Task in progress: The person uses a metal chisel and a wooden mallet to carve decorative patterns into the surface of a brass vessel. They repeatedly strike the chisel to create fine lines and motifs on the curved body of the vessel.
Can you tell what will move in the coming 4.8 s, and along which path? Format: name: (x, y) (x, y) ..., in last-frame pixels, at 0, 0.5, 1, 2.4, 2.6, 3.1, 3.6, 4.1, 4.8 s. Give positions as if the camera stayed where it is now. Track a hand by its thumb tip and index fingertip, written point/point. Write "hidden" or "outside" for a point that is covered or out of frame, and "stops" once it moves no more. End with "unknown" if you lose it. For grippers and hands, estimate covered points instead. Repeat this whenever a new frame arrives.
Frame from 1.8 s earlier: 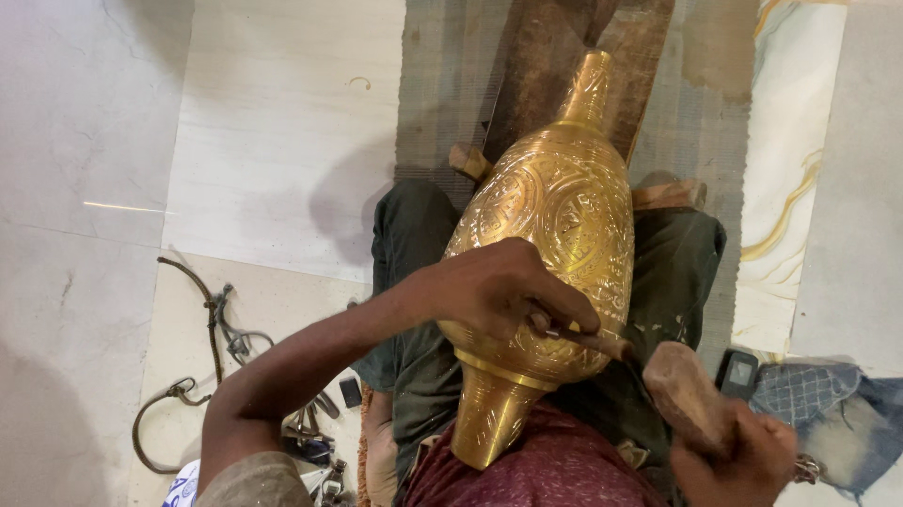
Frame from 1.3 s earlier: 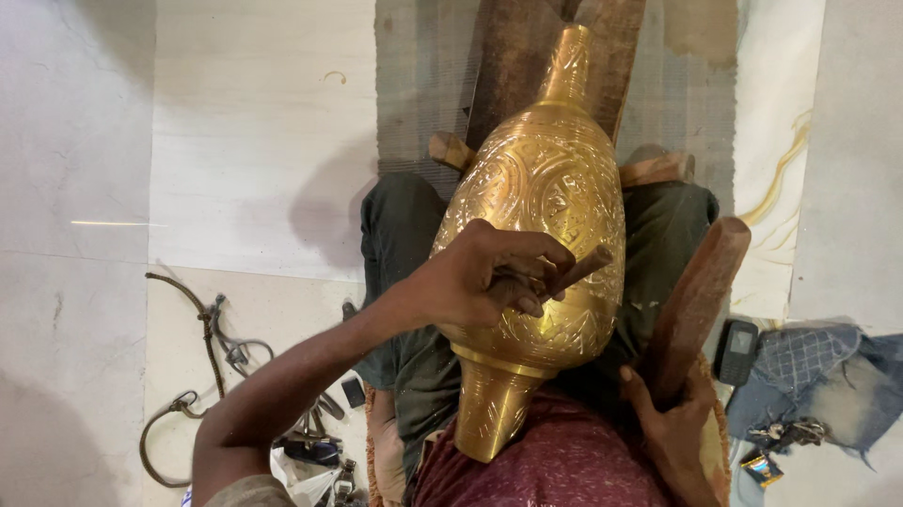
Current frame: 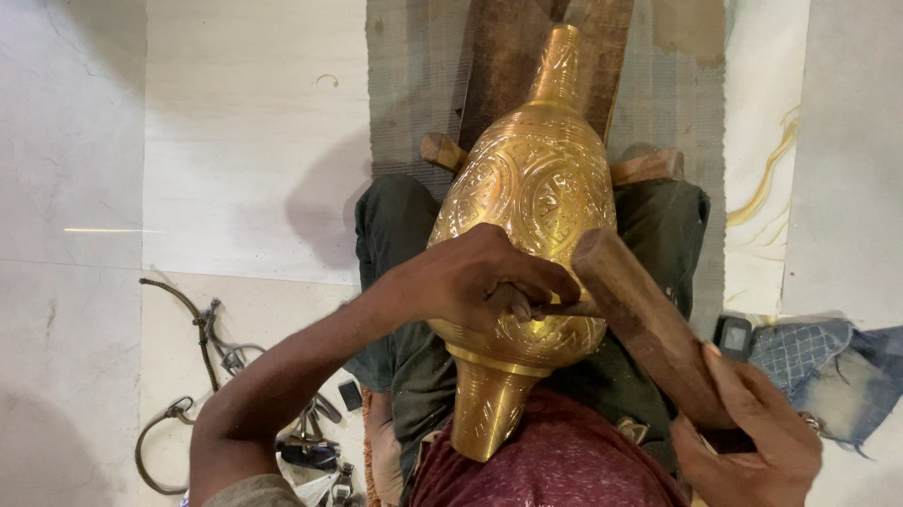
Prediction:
metal chisel: (567, 310) (577, 311) (574, 309) (596, 296) (596, 300) (589, 297) (599, 293) stops
wooden mallet: (656, 338) (778, 318) (670, 331) (806, 306) (827, 319) (695, 308) (824, 304) (691, 291) (821, 293)
left hand: (517, 311)/(577, 286) (512, 319)/(578, 292) (520, 313)/(586, 289) (547, 299)/(599, 284) (556, 304)/(607, 286) (554, 302)/(605, 286) (551, 296)/(599, 282) stops
right hand: (691, 409)/(721, 366) (680, 395)/(713, 343) (684, 386)/(717, 354) (712, 373)/(751, 325) (734, 365)/(757, 327) (738, 363)/(746, 329) (737, 351)/(737, 322) (699, 378)/(741, 322) (744, 342)/(737, 318)

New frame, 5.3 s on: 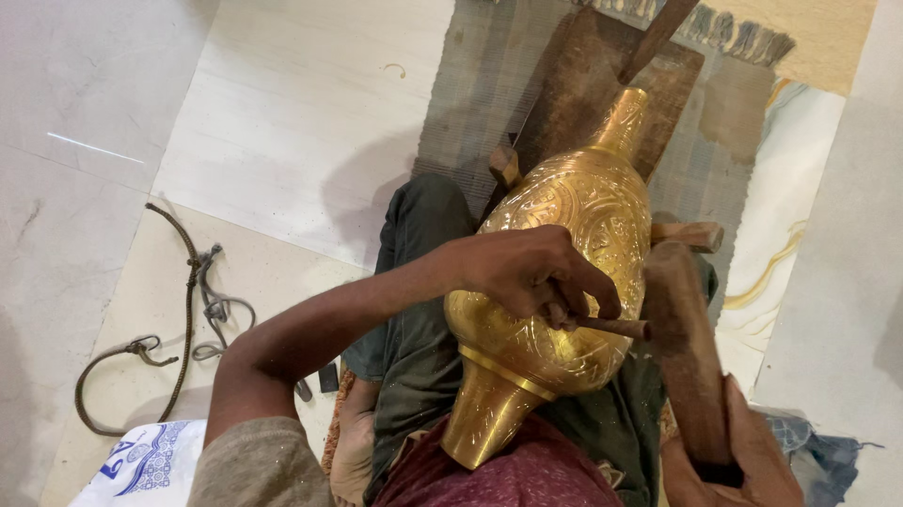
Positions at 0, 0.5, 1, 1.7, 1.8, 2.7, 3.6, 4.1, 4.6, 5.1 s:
metal chisel: (608, 325) (608, 329) (605, 326) (602, 325) (601, 322) (587, 324) (520, 263) (592, 331) (597, 365) (601, 376)
wooden mallet: (691, 359) (748, 380) (729, 385) (708, 399) (749, 412) (800, 495) (686, 454) (689, 421) (635, 390) (682, 451)
left hand: (564, 321)/(617, 318) (565, 326)/(616, 323) (559, 319)/(612, 321) (556, 316)/(611, 318) (551, 313)/(610, 314) (537, 309)/(602, 312) (520, 305)/(531, 262) (544, 353)/(599, 313) (575, 391)/(615, 368) (562, 390)/(600, 370)
right hand: (693, 433)/(724, 391) (681, 436)/(727, 384) (687, 447)/(730, 389) (692, 453)/(730, 397) (690, 451)/(727, 396) (680, 467)/(716, 416) (525, 488)/(557, 443) (584, 454)/(603, 445) (601, 443)/(628, 448) (658, 466)/(677, 459)

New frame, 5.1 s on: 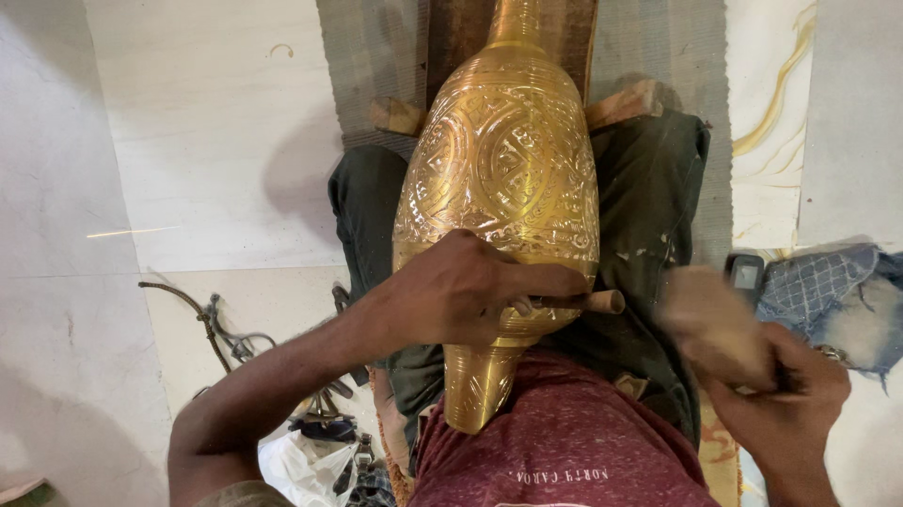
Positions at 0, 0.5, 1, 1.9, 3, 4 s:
wooden mallet: (720, 331) (818, 338) (780, 337) (706, 328) (787, 374) (721, 342)
left hand: (548, 327)/(576, 296) (531, 306)/(583, 288) (551, 318)/(589, 289) (548, 326)/(588, 295) (518, 314)/(579, 295) (527, 311)/(587, 290)
right hand: (697, 353)/(716, 340) (696, 351)/(721, 337) (710, 355)/(730, 338) (680, 351)/(694, 339) (664, 357)/(693, 346) (666, 359)/(696, 343)

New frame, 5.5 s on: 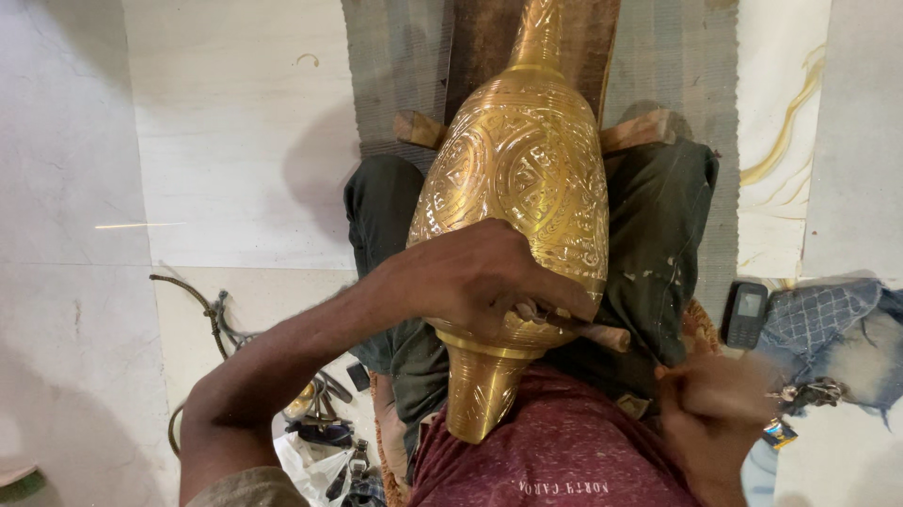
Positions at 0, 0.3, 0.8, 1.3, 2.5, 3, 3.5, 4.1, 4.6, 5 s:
metal chisel: (587, 330) (588, 332) (586, 331) (587, 332) (588, 333) (580, 254) (588, 307) (598, 323) (609, 321) (609, 319)
wooden mallet: (727, 387) (706, 378) (801, 422) (800, 434) (797, 422) (743, 377) (675, 310) (739, 347) (823, 379) (717, 329)
left hand: (530, 325)/(590, 308) (530, 331)/(589, 311) (531, 334)/(588, 316) (538, 337)/(587, 318) (522, 335)/(587, 314) (522, 278)/(584, 247) (534, 330)/(595, 292) (533, 309)/(612, 307) (548, 304)/(620, 303) (548, 301)/(619, 300)
right hand: (662, 390)/(693, 369) (658, 377)/(684, 366) (664, 370)/(681, 372) (664, 361)/(676, 370) (668, 369)/(694, 376) (646, 378)/(667, 375) (625, 365)/(648, 344) (674, 373)/(696, 372) (671, 376)/(703, 375) (675, 369)/(701, 364)

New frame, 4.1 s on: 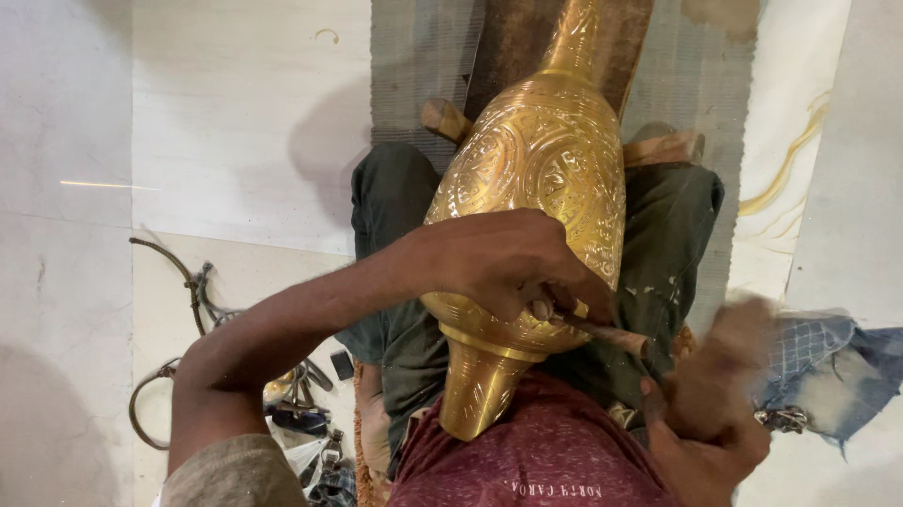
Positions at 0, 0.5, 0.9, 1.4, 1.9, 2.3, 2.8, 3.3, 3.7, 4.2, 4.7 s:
wooden mallet: (722, 369) (800, 407) (704, 350) (757, 351) (805, 407) (800, 390) (683, 334) (801, 380) (802, 381) (797, 396) (712, 366)
left hand: (539, 312)/(620, 318) (553, 309)/(628, 315) (553, 306)/(626, 311) (537, 311)/(623, 311) (541, 306)/(626, 310) (543, 303)/(620, 307) (546, 306)/(620, 304) (535, 299)/(614, 298) stops
right hand: (658, 389)/(680, 389) (656, 391)/(686, 393) (659, 385)/(685, 382) (667, 381)/(692, 376) (660, 378)/(679, 380) (661, 375)/(679, 380) (655, 376)/(682, 361) (655, 371)/(678, 370) (660, 367)/(702, 356) (650, 373)/(673, 366) (646, 368)/(676, 354)

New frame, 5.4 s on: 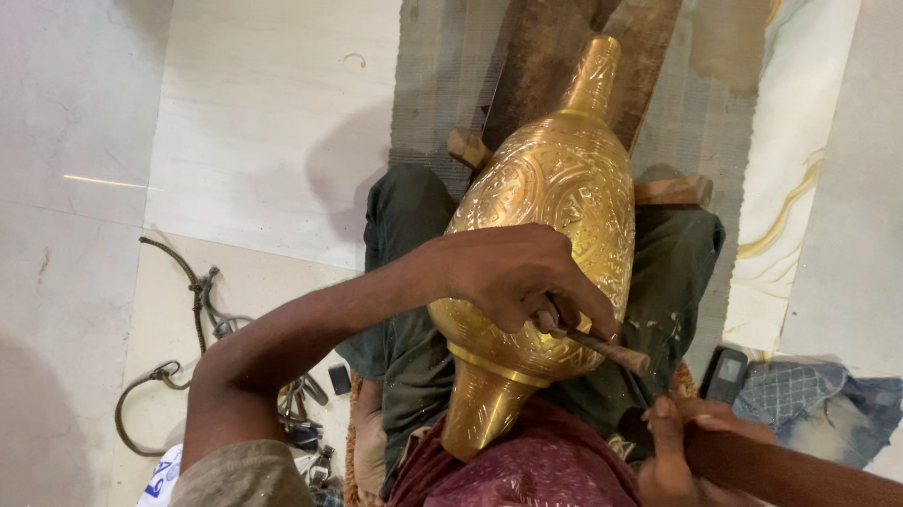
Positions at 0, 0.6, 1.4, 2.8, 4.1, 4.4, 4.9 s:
metal chisel: (605, 348) (605, 349) (603, 342) (611, 282) (606, 331) stops
wooden mallet: (793, 472) (792, 451) (795, 455) (747, 398) (748, 407) (779, 408) (813, 448)
left hand: (544, 328)/(617, 332) (542, 329)/(617, 329) (538, 332)/(610, 325) (546, 301)/(609, 273) (539, 321)/(603, 321) (543, 316)/(616, 315) (543, 316)/(609, 311)
right hand: (655, 401)/(687, 394) (650, 401)/(675, 409) (654, 416)/(680, 408) (664, 406)/(683, 403) (690, 412)/(708, 406) (680, 408)/(704, 403) (693, 397)/(726, 394)

